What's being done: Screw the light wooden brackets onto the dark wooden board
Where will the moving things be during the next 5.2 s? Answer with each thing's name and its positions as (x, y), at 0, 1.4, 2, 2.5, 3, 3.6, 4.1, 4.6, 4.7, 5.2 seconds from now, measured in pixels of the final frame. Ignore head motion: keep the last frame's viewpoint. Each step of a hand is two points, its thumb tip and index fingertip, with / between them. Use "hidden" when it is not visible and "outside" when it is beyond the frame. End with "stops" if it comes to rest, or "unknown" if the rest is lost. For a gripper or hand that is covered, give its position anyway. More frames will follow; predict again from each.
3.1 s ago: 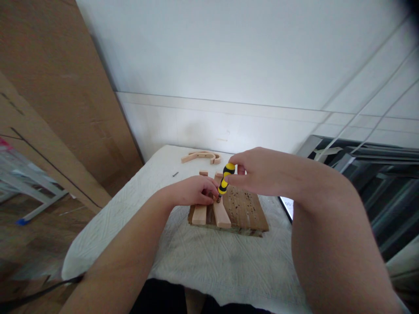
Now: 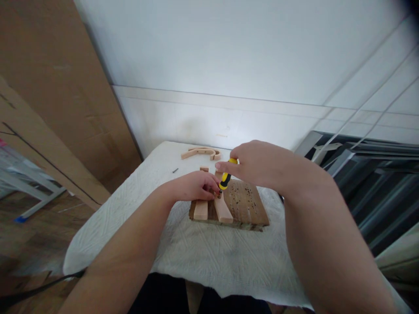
yellow and black screwdriver: (226, 178) (229, 183) (229, 182) (230, 186) (235, 165) (235, 166) (241, 160) (246, 175) (244, 178) (224, 149)
left hand: (213, 198)/(218, 201) (214, 199)/(220, 201) (213, 199)/(219, 202) (213, 199)/(220, 201) (209, 191)/(216, 197) (176, 152)/(183, 155) (186, 166)/(189, 165) (194, 168)/(194, 173) (192, 170)/(192, 173) (187, 174)/(190, 176)
right hand: (217, 163)/(234, 170) (224, 164)/(238, 172) (225, 164)/(240, 172) (227, 172)/(241, 176) (242, 155)/(256, 168) (249, 166)/(241, 165) (250, 166)/(247, 170) (236, 176)/(240, 180) (232, 177)/(236, 181) (215, 152)/(218, 154)

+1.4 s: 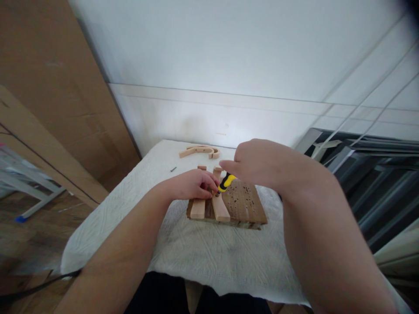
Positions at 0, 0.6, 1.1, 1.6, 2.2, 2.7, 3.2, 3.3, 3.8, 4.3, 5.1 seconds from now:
yellow and black screwdriver: (226, 181) (226, 181) (226, 184) (230, 162) (232, 164) (238, 158) (243, 173) (241, 176) (222, 148) (218, 160) (265, 220)
light wooden bracket: (206, 147) (206, 147) (206, 147) (206, 147) (206, 147) (206, 147) (206, 147) (206, 147) (206, 147) (207, 145) (231, 181)
left hand: (211, 197)/(217, 199) (210, 197)/(217, 200) (210, 197)/(217, 199) (206, 190)/(213, 195) (172, 151)/(180, 154) (184, 164)/(186, 164) (191, 167)/(191, 171) (190, 169)/(189, 172) (184, 173)/(188, 175) (186, 171)/(193, 171) (189, 173)/(190, 176)
right hand: (219, 162)/(235, 170) (221, 162)/(236, 170) (223, 170)/(238, 174) (237, 153)/(252, 166) (246, 164)/(238, 163) (247, 164)/(244, 168) (233, 174)/(237, 178) (229, 175)/(234, 179) (213, 151)/(216, 152) (222, 159)/(220, 157) (244, 203)/(258, 209)

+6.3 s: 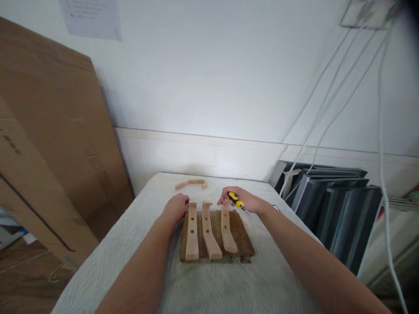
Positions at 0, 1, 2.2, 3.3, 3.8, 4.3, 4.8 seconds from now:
yellow and black screwdriver: (236, 201) (229, 207) (228, 212) stops
left hand: (189, 204)/(189, 206) (189, 203)/(189, 205) (219, 213)/(219, 217) (222, 212)/(222, 217) (221, 212)/(223, 215) (220, 213)/(223, 217) (220, 217)/(222, 221)
right hand: (222, 206)/(228, 202) (222, 205)/(225, 199) (229, 214)/(226, 207) stops

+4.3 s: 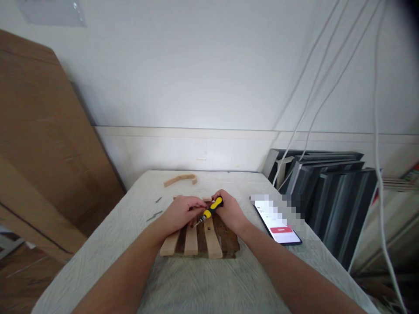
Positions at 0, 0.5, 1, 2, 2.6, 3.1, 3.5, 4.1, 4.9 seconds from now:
yellow and black screwdriver: (211, 208) (211, 208) (210, 208) (224, 199) (211, 189) (214, 189) (211, 191) stops
left hand: (203, 210)/(208, 212) (203, 213)/(206, 217) (203, 212)/(205, 215) (207, 212)/(209, 215) (206, 216)/(210, 213) stops
right hand: (217, 208)/(213, 201) (217, 207)/(213, 200) (216, 208)/(213, 201) (228, 186)/(230, 184) (210, 189)/(202, 185) (215, 186)/(209, 186) (210, 187)/(206, 187) stops

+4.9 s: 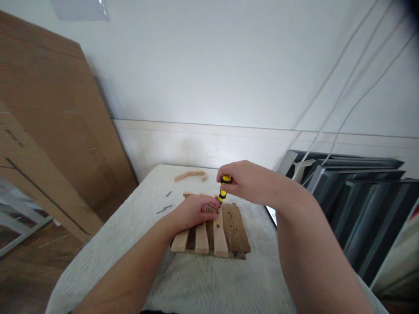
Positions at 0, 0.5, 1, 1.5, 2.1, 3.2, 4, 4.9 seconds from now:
yellow and black screwdriver: (224, 190) (219, 190) (215, 199) (225, 192) (225, 194) (223, 197) (225, 197) (228, 195)
left hand: (217, 217)/(219, 211) (216, 217)/(218, 211) (216, 217)/(219, 213) (217, 217)/(221, 213) (217, 217)/(222, 213) (217, 217)/(220, 212) (214, 220)/(223, 213) (215, 218)/(224, 218)
right hand: (224, 185)/(219, 185) (215, 194)/(217, 191) (215, 187)/(216, 190) (223, 185)/(223, 186) (223, 188)/(222, 187) (219, 190)/(219, 190) (226, 190)/(231, 194) (236, 190)/(230, 193)

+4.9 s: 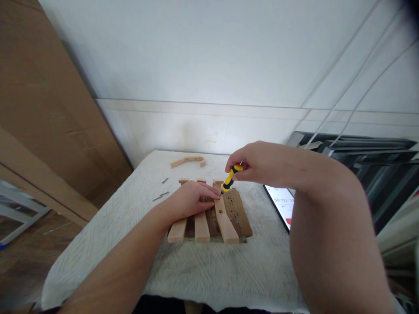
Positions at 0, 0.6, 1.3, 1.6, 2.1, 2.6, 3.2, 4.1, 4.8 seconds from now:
left hand: (215, 205)/(224, 205) (214, 205)/(221, 207) (214, 204)/(218, 206) (215, 203)/(218, 207) (214, 201)/(220, 204) (212, 195)/(224, 198) (214, 200)/(224, 201) (212, 197)/(224, 200) (214, 201)/(225, 203)
right hand: (238, 174)/(231, 178) (227, 172)/(237, 179) (223, 170)/(240, 174) (227, 172)/(229, 177) (231, 176)/(230, 178) (228, 174)/(227, 176) (230, 174)/(224, 174) (216, 169)/(229, 176) (227, 177)/(236, 181)

